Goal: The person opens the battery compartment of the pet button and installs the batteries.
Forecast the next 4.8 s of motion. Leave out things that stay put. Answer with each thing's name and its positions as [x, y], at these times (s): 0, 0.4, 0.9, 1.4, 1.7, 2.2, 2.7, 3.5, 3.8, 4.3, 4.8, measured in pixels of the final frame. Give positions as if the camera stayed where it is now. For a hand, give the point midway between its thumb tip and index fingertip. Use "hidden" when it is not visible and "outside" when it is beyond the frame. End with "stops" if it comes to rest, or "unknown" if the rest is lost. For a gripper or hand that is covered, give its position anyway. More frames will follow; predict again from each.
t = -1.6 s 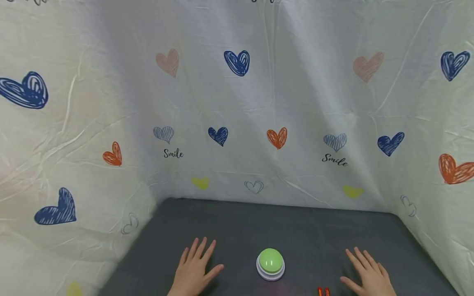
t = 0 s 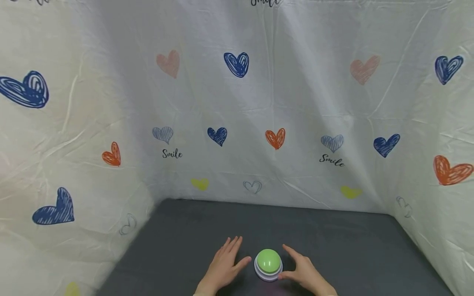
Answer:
left hand: [233, 243] [241, 249] [250, 257] [252, 259] [251, 256] [250, 252] [249, 250] [250, 253] [249, 253] stops

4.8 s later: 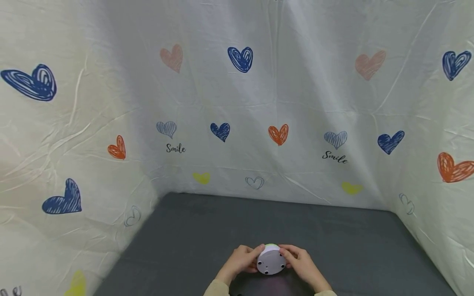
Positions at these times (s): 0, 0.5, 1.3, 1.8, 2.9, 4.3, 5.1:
round green and white pet button: [271, 259] [278, 269] [268, 260] stops
white battery cover: [273, 256] [279, 262] [264, 263] [264, 264] [266, 268] stops
right hand: [264, 244] [261, 243] [265, 248] [262, 254] [259, 256] [257, 266] [254, 262]

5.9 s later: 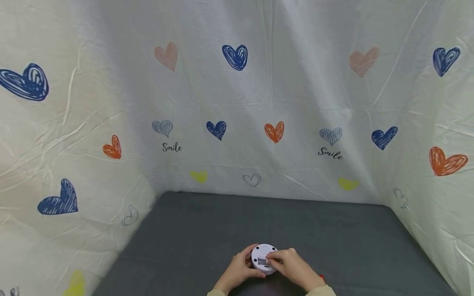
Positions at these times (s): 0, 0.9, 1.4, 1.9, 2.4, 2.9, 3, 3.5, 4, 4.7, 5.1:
white battery cover: [266, 261] [344, 250] [361, 252] [363, 254] stops
orange and black battery: [323, 279] [323, 279] [323, 279] [323, 279] [323, 279] [323, 282] [322, 282] [323, 276] [322, 272] [294, 248] [281, 248]
right hand: [252, 257] [328, 250] [346, 253] [339, 250] [309, 268] [303, 273] [303, 274] [304, 278] [305, 272] [278, 246] [265, 245]

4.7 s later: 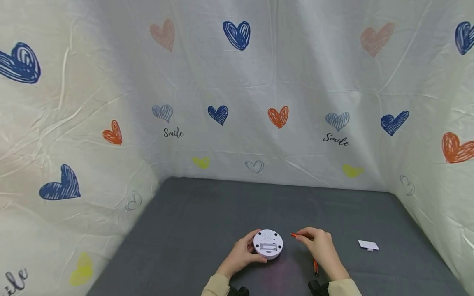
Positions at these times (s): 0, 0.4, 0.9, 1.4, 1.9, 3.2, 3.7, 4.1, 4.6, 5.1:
orange and black battery: [296, 236] [283, 235] [271, 243] [269, 246] stops
right hand: [280, 233] [267, 232] [258, 238] [256, 242] [263, 233] [260, 243] [260, 243] [265, 238] [294, 244] [297, 259]

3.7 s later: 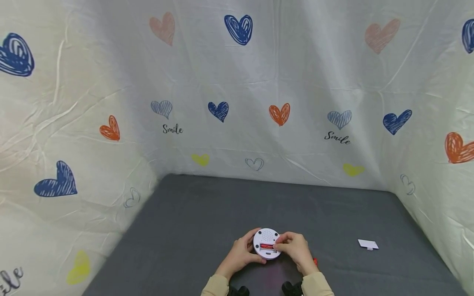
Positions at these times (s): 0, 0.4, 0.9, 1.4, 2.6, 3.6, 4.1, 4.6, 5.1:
orange and black battery: [315, 262] [315, 262] [315, 262] [316, 265] [315, 260] [295, 246] [283, 242] [271, 245] [269, 247]
right hand: [260, 241] [264, 236] [293, 243] [297, 258] [297, 256] [279, 240] [266, 236] [256, 240] [252, 243]

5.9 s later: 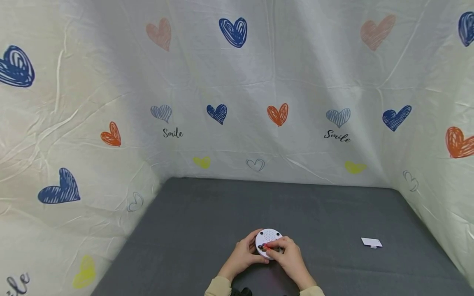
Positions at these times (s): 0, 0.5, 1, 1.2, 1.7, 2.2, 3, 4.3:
right hand: [252, 245] [247, 243] [247, 245] [248, 245] [252, 245] [252, 246] [257, 247] [346, 231]

